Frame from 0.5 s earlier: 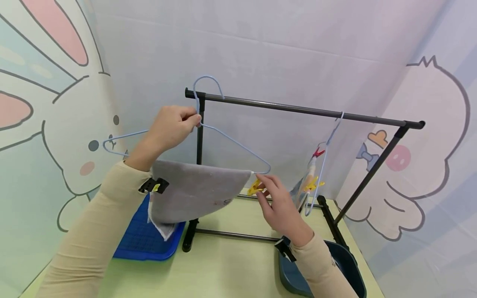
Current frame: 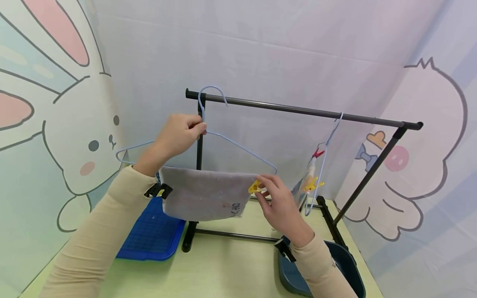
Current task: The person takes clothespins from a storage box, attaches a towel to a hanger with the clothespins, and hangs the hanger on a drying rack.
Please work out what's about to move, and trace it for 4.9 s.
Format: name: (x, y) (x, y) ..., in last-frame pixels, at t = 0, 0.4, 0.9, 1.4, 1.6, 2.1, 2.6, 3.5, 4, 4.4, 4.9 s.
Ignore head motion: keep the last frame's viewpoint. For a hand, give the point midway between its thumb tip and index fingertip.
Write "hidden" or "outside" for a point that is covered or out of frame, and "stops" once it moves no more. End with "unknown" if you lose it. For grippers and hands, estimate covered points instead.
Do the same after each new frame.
light blue wire hanger: (207, 132) (208, 141) (203, 150) (202, 156) (201, 157) (200, 158) (200, 157) (201, 158) stops
gray towel: (207, 194) (204, 203) (199, 209) (198, 213) stops
yellow clothespin: (254, 187) (254, 190) (249, 195) (247, 197) (246, 196) (246, 194) stops
left hand: (202, 130) (203, 139) (198, 149) (195, 155) (194, 156) (194, 157) (195, 157) (195, 157) (195, 158) (194, 159) (195, 162)
right hand: (256, 188) (255, 190) (250, 195) (249, 198) (249, 197) (248, 195) (247, 194) (243, 195) stops

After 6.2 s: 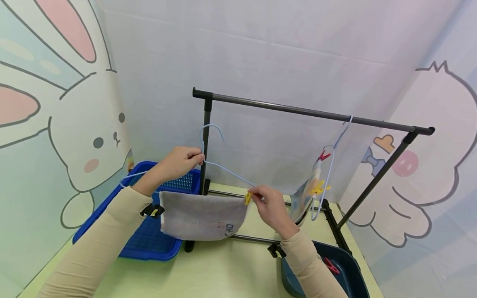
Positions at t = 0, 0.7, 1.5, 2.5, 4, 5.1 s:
light blue wire hanger: (206, 161) (206, 161) (206, 157) (213, 155) (225, 158) (227, 160)
gray towel: (203, 217) (204, 216) (205, 213) (216, 210) (227, 210) (229, 212)
yellow clothespin: (248, 198) (250, 196) (252, 187) (259, 181) (272, 184) (273, 187)
left hand: (200, 162) (201, 161) (201, 156) (208, 156) (220, 159) (223, 161)
right hand: (249, 197) (250, 193) (253, 205) (268, 249) (319, 263) (328, 270)

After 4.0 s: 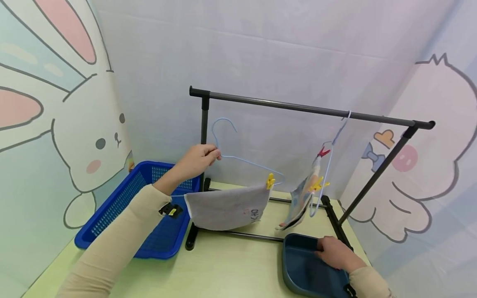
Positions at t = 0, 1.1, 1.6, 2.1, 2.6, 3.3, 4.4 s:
red clothespin: hidden hidden hidden hidden hidden (309, 249) (292, 245)
right hand: (319, 260) (329, 266) unknown

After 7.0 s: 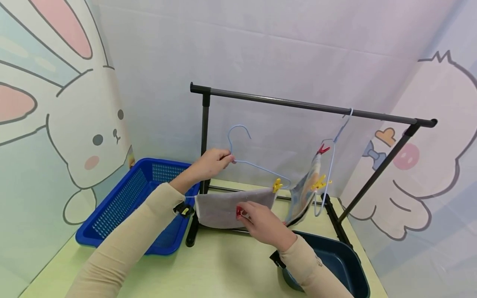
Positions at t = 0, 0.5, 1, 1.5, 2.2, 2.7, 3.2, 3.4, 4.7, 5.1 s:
gray towel: (231, 209) (228, 208) (222, 210) (218, 212) (223, 215) (224, 216) (223, 217) stops
red clothespin: (239, 212) (235, 210) (228, 207) (224, 206) (219, 203) (214, 200) (210, 199) stops
right hand: (236, 219) (231, 217) (226, 215) (221, 213) (219, 207) (213, 203) (209, 201) (208, 201) (204, 201) (204, 203)

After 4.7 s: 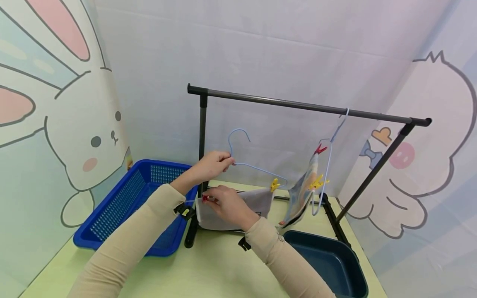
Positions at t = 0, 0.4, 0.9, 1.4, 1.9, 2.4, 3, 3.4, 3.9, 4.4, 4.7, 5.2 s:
light blue wire hanger: (236, 164) (236, 164) (235, 163) (232, 164) (231, 166) (232, 168) (236, 164) (241, 160) (246, 148) (254, 139) (258, 134) (261, 124)
gray towel: (218, 220) (219, 221) (221, 217) (228, 212) (229, 213) (229, 213) (231, 212) (234, 209) (244, 205) (248, 191) (251, 188) (251, 179)
red clothespin: (205, 199) (205, 199) (204, 197) (202, 198) (200, 200) (197, 199) (198, 193) (203, 190) (214, 185) (226, 180) (232, 175) (234, 163)
left hand: (230, 166) (229, 166) (228, 166) (225, 166) (225, 169) (225, 171) (224, 166) (229, 163) (230, 155) (236, 152) (236, 150) (232, 141)
right hand: (202, 202) (202, 204) (211, 197) (231, 183) (241, 171) (243, 173) (250, 170) (257, 166) (264, 152) (269, 141) (273, 135) (275, 126)

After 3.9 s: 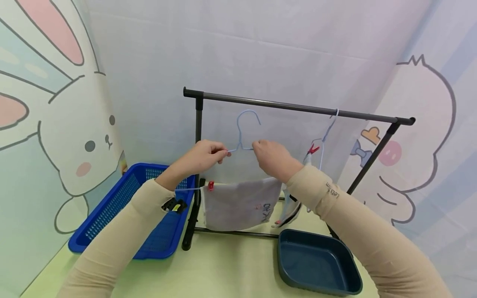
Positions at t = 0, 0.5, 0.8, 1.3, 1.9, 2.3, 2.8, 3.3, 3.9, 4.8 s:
light blue wire hanger: (241, 149) (249, 140) (253, 135) (255, 126) (254, 126) (254, 129) (253, 133) stops
gray towel: (241, 204) (245, 190) (248, 187) (248, 179) (246, 182) (245, 181) stops
red clothespin: (211, 185) (223, 180) (229, 176) (231, 164) (229, 163) (228, 166) (228, 169) stops
left hand: (226, 156) (232, 153) (232, 151) (228, 142) (227, 142) (227, 145) (226, 149) (228, 152) (225, 150) (210, 154)
right hand: (259, 152) (263, 142) (267, 136) (270, 128) (267, 127) (265, 132) (265, 135) (264, 136) (258, 135) (267, 141)

